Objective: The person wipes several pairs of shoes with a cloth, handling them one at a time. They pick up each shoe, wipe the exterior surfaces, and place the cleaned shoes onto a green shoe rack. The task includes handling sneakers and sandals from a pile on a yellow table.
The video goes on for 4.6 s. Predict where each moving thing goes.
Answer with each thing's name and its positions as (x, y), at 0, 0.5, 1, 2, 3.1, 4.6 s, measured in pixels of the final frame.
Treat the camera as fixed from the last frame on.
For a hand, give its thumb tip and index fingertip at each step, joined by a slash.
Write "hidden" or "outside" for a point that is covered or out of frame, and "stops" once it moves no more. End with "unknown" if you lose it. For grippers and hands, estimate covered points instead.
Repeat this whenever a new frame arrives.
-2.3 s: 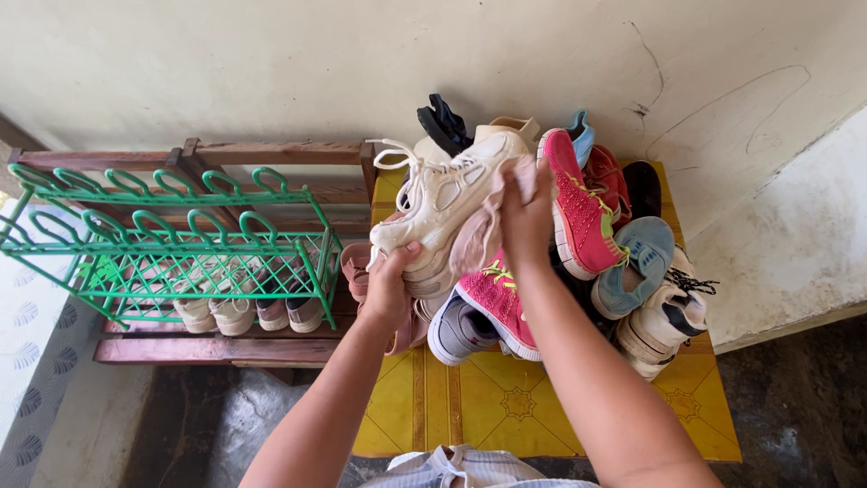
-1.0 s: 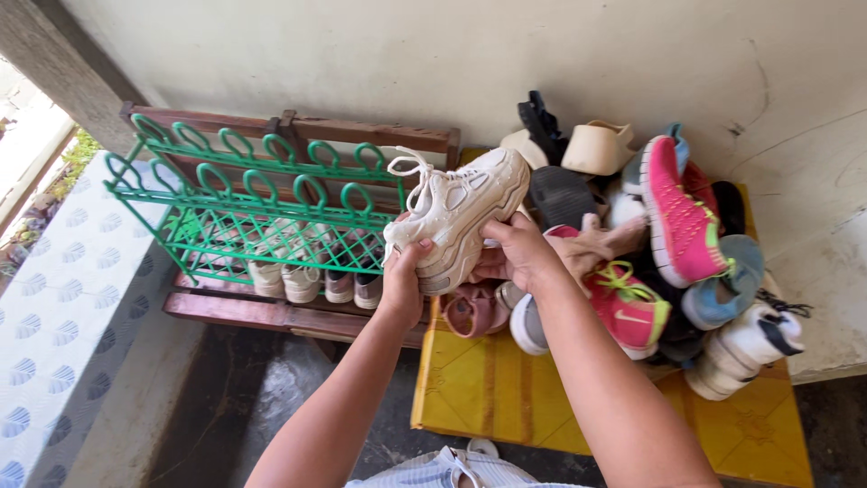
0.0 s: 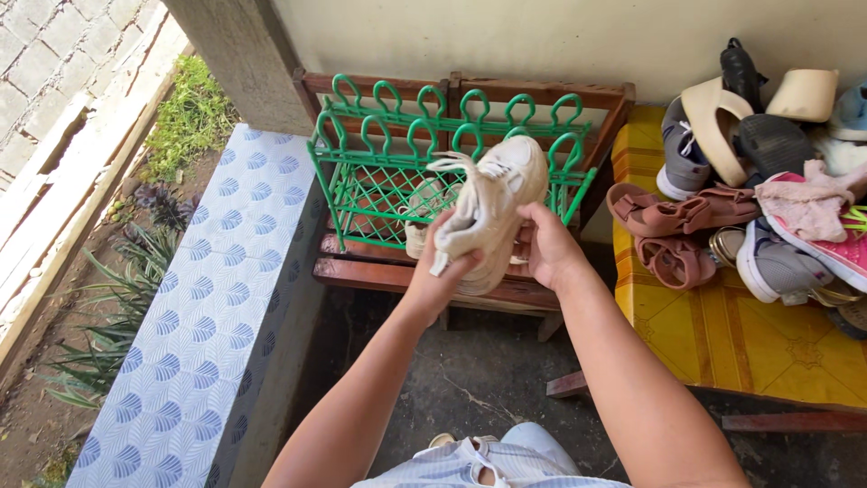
cream chunky sneaker: (490, 210) (484, 236) (431, 231) (350, 272) (389, 224) (395, 217)
left hand: (482, 254)/(455, 209) (459, 249)/(453, 232) (422, 252)/(405, 231) (339, 283)/(339, 272) (385, 230)/(380, 217) (401, 227)/(389, 205)
right hand: (516, 206)/(503, 214) (489, 239)/(486, 227) (444, 232)/(449, 219) (351, 277)/(364, 276) (392, 251)/(404, 233) (454, 241)/(465, 234)

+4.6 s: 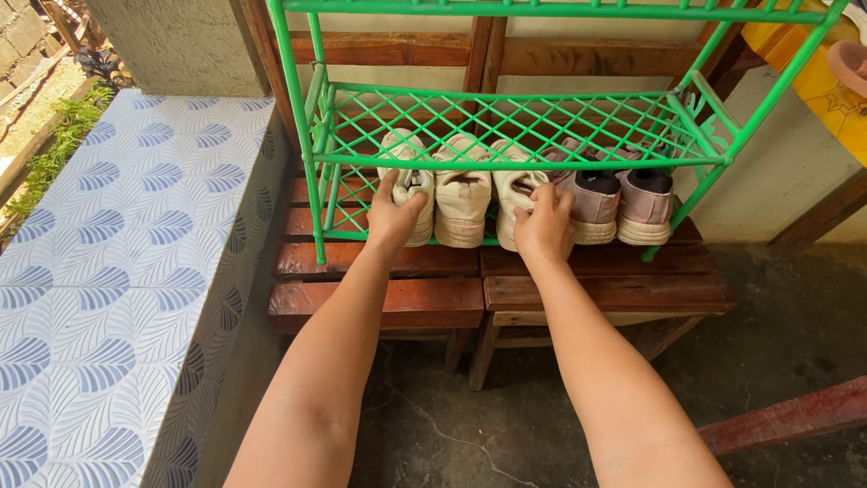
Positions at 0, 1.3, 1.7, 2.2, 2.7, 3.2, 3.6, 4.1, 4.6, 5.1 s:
cream chunky sneaker: (408, 184) (431, 183) (432, 186) (431, 183) (435, 183) (433, 197) (433, 195) (431, 194) (430, 188) (427, 185)
cream low-top sneaker: (520, 190) (540, 185) (540, 187) (541, 184) (548, 183) (543, 195) (543, 194) (543, 195) (545, 190) (542, 188)
left hand: (423, 197)/(394, 169) (462, 224)/(408, 173) (459, 224)/(406, 175) (456, 235)/(403, 179) (448, 236)/(405, 188) (427, 256)/(394, 210) (452, 243)/(429, 186) (452, 232)/(428, 194) (442, 226)/(418, 190) (449, 212)/(416, 186)
right hand: (515, 212)/(536, 194) (530, 222)/(553, 182) (536, 224)/(558, 187) (529, 230)/(562, 176) (518, 237)/(548, 182) (501, 254)/(525, 202) (500, 249)/(517, 202) (502, 251)/(518, 209) (503, 249)/(517, 210) (501, 229)/(517, 182)

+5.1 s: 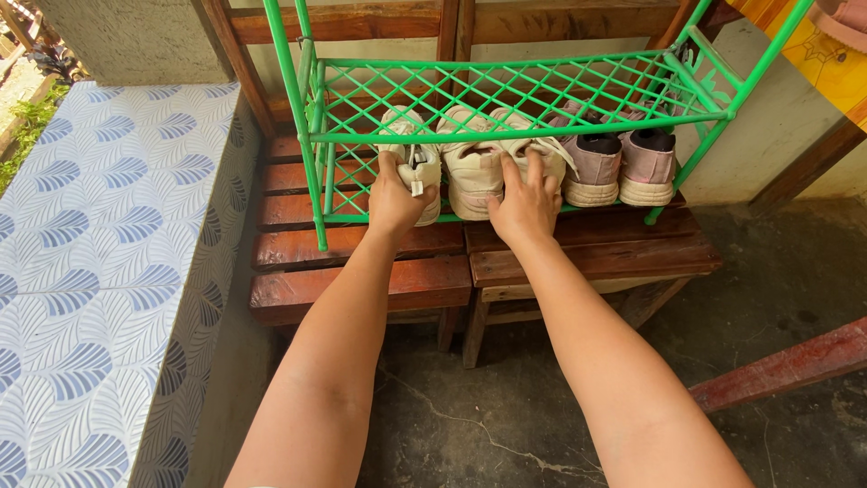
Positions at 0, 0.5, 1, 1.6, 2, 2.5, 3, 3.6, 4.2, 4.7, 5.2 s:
cream chunky sneaker: (410, 161) (410, 161) (414, 156) (362, 100) stops
cream low-top sneaker: (531, 157) (531, 159) (533, 154) (495, 123) stops
left hand: (434, 189)/(399, 163) (429, 191)/(396, 165) (441, 195)/(384, 147) (435, 210)/(378, 160) (407, 219)/(354, 161) (392, 60)/outside outside outside outside outside outside
right hand: (489, 204)/(504, 153) (489, 214)/(507, 153) (497, 211)/(519, 153) (504, 218)/(527, 160) (517, 176)/(545, 101) outside outside outside outside outside outside

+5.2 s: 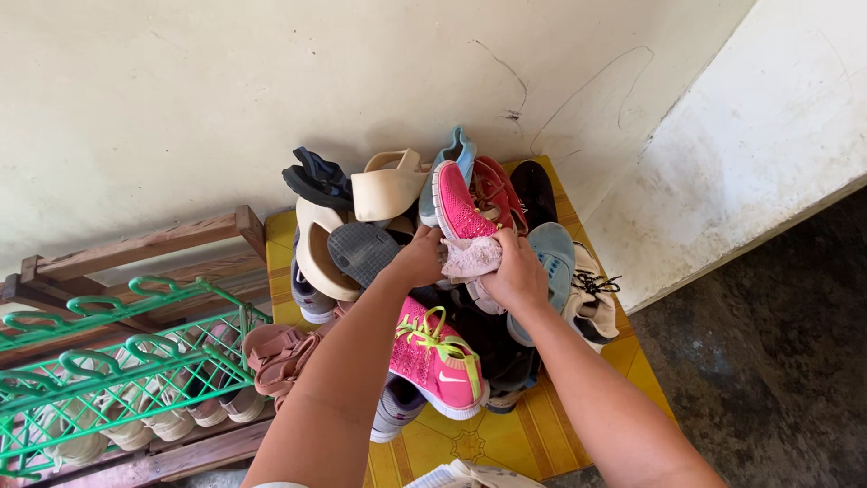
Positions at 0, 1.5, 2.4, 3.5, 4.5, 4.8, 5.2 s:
pale pink cloth: (473, 259) (386, 282) (414, 265) (366, 292) (411, 259) (330, 320) (417, 259)
cream chunky sneaker: hidden (363, 303) (383, 314) (402, 303) (373, 301) (400, 274) (388, 316)
pink sneaker with neon laces: (463, 217) (468, 242) stops
left hand: (449, 264)/(453, 245) (335, 280)/(334, 287) (348, 308)/(336, 307) (353, 318)/(332, 304) (354, 332)/(330, 318) (381, 347)/(326, 320) (394, 362)/(332, 323)
right hand: (476, 266)/(495, 237) (376, 309)/(355, 293) (419, 284)/(405, 257) (375, 320)/(366, 286) (413, 259)/(417, 260) (342, 325)/(340, 310) (410, 267)/(409, 254)

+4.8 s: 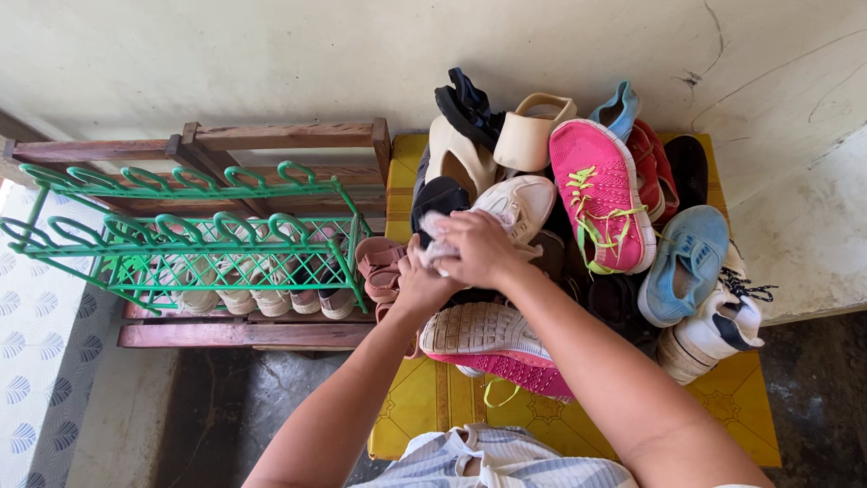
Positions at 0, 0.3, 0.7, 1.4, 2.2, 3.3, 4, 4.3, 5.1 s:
pale pink cloth: (438, 241) (534, 204) (458, 231) (459, 236) (530, 211) (540, 187) (498, 129) (489, 128) (453, 227)
cream chunky sneaker: (507, 217) (485, 254) (512, 230) (517, 234) (479, 257) (452, 243) (471, 233) (466, 228) (471, 255)
left hand: (473, 281)/(422, 242) (484, 299)/(428, 246) (463, 280)/(431, 217) (480, 292)/(435, 219) (473, 299)/(440, 228) (421, 278)/(388, 219) (488, 271)/(437, 207) (478, 256)/(449, 216) (459, 258)/(443, 219)
right hand: (445, 250)/(444, 235) (520, 212)/(522, 199) (451, 250)/(438, 222) (465, 229)/(455, 207) (533, 220)/(536, 201) (523, 187)/(550, 169) (501, 130)/(503, 115) (505, 131)/(487, 128) (462, 226)/(446, 201)

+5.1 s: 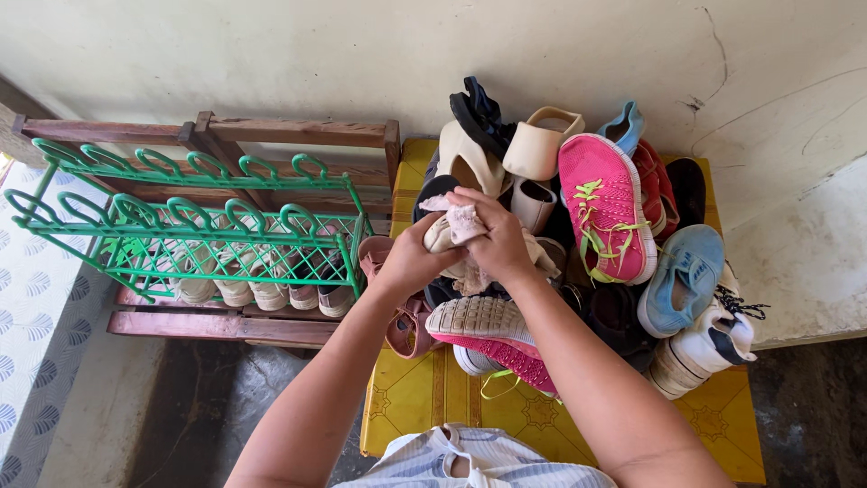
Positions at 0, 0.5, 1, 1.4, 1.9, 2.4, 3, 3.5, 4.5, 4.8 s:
pale pink cloth: (461, 224) (495, 229) (484, 237) (484, 229) (443, 228) (538, 233) (494, 211) (490, 230) (484, 216) (485, 212)
cream chunky sneaker: (477, 252) (469, 258) (462, 265) (459, 262) (504, 255) (474, 256) (456, 264) (449, 260) (453, 266) (454, 259)
left hand: (465, 254)/(451, 215) (465, 264)/(456, 237) (457, 265)/(450, 247) (455, 257)/(448, 242) (451, 253)/(443, 245) (438, 249)/(439, 234) (460, 269)/(427, 239) (458, 290)/(418, 246) (435, 256)/(430, 237) (446, 264)/(429, 237)
right hand: (469, 224)/(456, 199) (497, 224)/(491, 217) (494, 239)/(488, 223) (490, 226)/(487, 215) (456, 237)/(447, 217) (543, 234)/(547, 214) (457, 235)/(458, 222) (495, 215)/(505, 205) (469, 220)/(498, 201) (477, 214)/(497, 197)

